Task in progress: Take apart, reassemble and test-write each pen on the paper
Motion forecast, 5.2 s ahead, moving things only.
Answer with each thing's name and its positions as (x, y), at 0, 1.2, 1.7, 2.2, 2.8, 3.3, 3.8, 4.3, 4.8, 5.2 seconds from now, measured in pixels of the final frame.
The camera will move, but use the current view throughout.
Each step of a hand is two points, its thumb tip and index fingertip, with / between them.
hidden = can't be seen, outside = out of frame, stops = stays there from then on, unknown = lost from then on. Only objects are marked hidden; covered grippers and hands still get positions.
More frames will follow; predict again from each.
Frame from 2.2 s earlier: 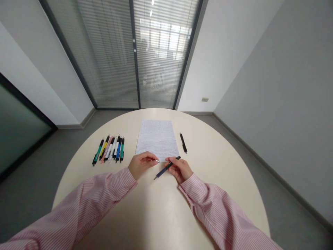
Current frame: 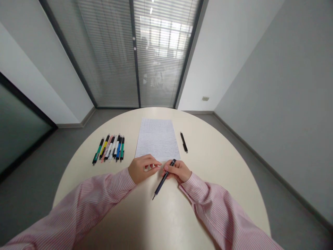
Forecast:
dark blue pen: (164, 178) (167, 170) (171, 158) (183, 152) (181, 152) (178, 154) (169, 156) (162, 160) stops
thin ink refill: hidden hidden (156, 161) (135, 142) (156, 163) (154, 165) stops
small pen spring: (159, 165) (152, 159) stops
left hand: (159, 166)/(161, 165) (151, 159)/(149, 162) (155, 162)/(156, 161) (135, 144)/(135, 143) (155, 177)/(161, 176) (159, 185)/(159, 182) (161, 189)/(155, 190) (161, 189)/(154, 189) (150, 197)/(147, 199) (150, 196)/(147, 198)
right hand: (164, 167)/(164, 169) (170, 159)/(168, 161) (177, 155)/(174, 155) (187, 149)/(186, 150) (185, 150)/(185, 150) (178, 157)/(180, 155) (172, 164)/(166, 158) (163, 169)/(158, 159) (160, 206)/(164, 206) (165, 176)/(167, 181)

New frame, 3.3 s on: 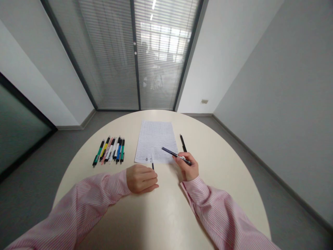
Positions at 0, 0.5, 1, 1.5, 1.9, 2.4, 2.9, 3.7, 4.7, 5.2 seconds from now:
dark blue pen: (176, 156) (168, 158) (161, 161) (161, 161) (161, 161) (161, 161) (166, 155) (165, 160) (161, 162) (162, 163)
thin ink refill: (153, 166) (151, 166) (152, 166) (152, 166) (152, 166) (152, 166) (154, 169) (135, 144) (146, 153) (150, 152)
left hand: (158, 186)/(157, 184) (159, 190)/(153, 191) (159, 190)/(153, 190) (148, 198)/(145, 200) (149, 197)/(145, 200) (152, 196)/(147, 197) (155, 170)/(156, 170) (138, 147)/(136, 144) (150, 159)/(151, 152) (149, 157)/(151, 152)
right hand: (176, 158)/(179, 157) (170, 165)/(164, 159) (161, 170)/(156, 161) (158, 207)/(163, 207) (163, 177)/(165, 183) (164, 167)/(164, 161) (171, 163)/(169, 159) (171, 164)/(168, 162) (168, 167)/(164, 164) (167, 167)/(164, 164)

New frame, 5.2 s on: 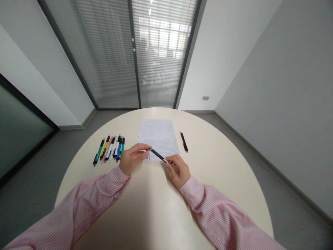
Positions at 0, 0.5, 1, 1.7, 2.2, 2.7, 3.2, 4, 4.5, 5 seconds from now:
small pen spring: (149, 158) (149, 157) (147, 147) (147, 147) (148, 149) hidden hidden hidden hidden hidden
left hand: (149, 153)/(151, 148) (149, 158)/(150, 156) (146, 148)/(145, 146) (146, 150)/(144, 145) (149, 150)/(148, 147) (148, 158)/(149, 154) (147, 150)/(147, 147) (150, 156)/(149, 153) stops
right hand: (168, 164)/(165, 161) (169, 162)/(166, 159) (169, 163)/(166, 160) (168, 163)/(165, 161) (168, 163)/(165, 161) (169, 162)/(166, 159) (170, 163)/(167, 160) (175, 159)/(173, 158) (172, 161)/(170, 161) (168, 164)/(170, 160)

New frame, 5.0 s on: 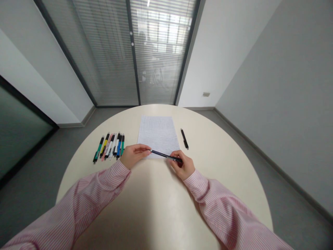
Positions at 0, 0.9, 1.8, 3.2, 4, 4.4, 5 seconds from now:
dark blue pen: (166, 156) (167, 156) (190, 148) (186, 142) stops
left hand: (152, 153)/(150, 149) (152, 153)/(150, 150) (155, 172)/(153, 173) (172, 168)/(176, 158) (170, 164)/(174, 156) stops
right hand: (169, 160)/(171, 156) (173, 156)/(173, 163) (203, 130)/(200, 145) (190, 133)/(178, 139) (172, 146)/(177, 151) (173, 146)/(177, 151) (175, 146)/(179, 151)

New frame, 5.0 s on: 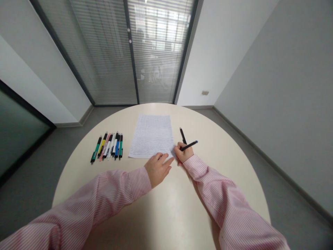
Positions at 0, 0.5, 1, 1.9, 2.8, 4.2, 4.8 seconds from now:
dark blue pen: (186, 147) (189, 148) (201, 149) (206, 143) (187, 139) stops
left hand: (171, 167)/(174, 159) (170, 169)/(175, 160) (168, 173)/(175, 168) (170, 190)/(176, 192) (169, 189)/(174, 192) (119, 137)/(118, 137) (126, 143)/(123, 141)
right hand: (175, 147)/(179, 152) (175, 146)/(180, 151) (192, 136)/(185, 138) (216, 130)/(207, 132) (191, 144)/(192, 144) (165, 181)/(169, 185) (165, 181)/(169, 185)

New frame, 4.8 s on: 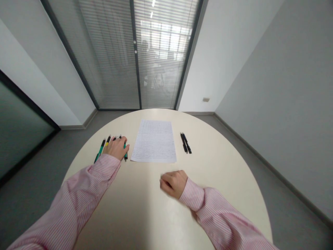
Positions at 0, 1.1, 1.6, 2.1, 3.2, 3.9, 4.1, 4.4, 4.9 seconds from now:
green pen with black grip: (125, 150) (161, 157) (163, 153) (163, 155) stops
left hand: (129, 145)/(126, 142) (157, 162)/(151, 160) (152, 155)/(151, 152) (148, 155)/(148, 162) (150, 156)/(150, 153) (149, 155)/(149, 156) (148, 154)/(149, 153) (150, 156)/(149, 154) (150, 158)/(147, 156)
right hand: (163, 181)/(167, 185) (175, 153)/(170, 152) (178, 151)/(173, 152) (176, 152)/(173, 155) (177, 152)/(174, 153) stops

